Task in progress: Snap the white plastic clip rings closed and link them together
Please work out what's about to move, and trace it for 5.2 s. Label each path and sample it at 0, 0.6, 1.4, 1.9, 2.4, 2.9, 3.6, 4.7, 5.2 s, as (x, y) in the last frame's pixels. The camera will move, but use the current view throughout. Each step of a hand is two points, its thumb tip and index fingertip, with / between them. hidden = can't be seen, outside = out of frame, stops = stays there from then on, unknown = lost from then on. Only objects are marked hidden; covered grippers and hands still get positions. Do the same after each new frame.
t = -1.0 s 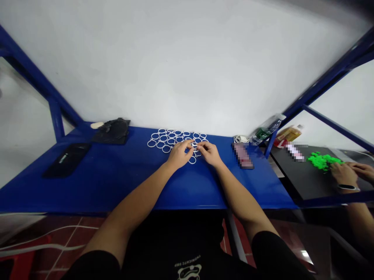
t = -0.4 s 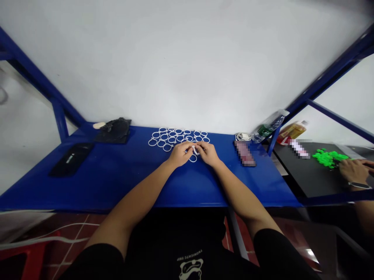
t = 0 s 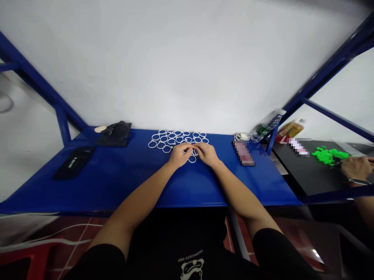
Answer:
pile of white plastic clip rings: (178, 140) (178, 140) (183, 143) (184, 146) (183, 152) (181, 152) (182, 151) (185, 156) (188, 156)
left hand: (191, 148)/(195, 148) (188, 148)/(192, 148) (178, 137)/(175, 130) (181, 147)/(178, 136) (183, 153)/(181, 142) (183, 152)/(175, 138) (189, 146)/(185, 136) (183, 156)/(178, 141) (185, 167)/(180, 145)
right hand: (195, 147)/(191, 146) (193, 148)/(190, 147) (203, 140)/(204, 135) (190, 145)/(193, 138) (191, 151)/(193, 143) (193, 151)/(193, 143) (193, 152)/(194, 144) (190, 151)/(190, 144) (197, 147)/(195, 142)

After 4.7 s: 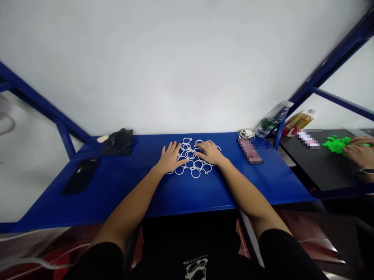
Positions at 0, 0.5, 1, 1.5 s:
left hand: (187, 159)/(181, 144) (191, 170)/(184, 148) (187, 163)/(181, 144) (192, 165)/(183, 144)
right hand: (194, 153)/(194, 145) (201, 148)/(198, 143) (203, 149)/(200, 145) (204, 164)/(202, 143)

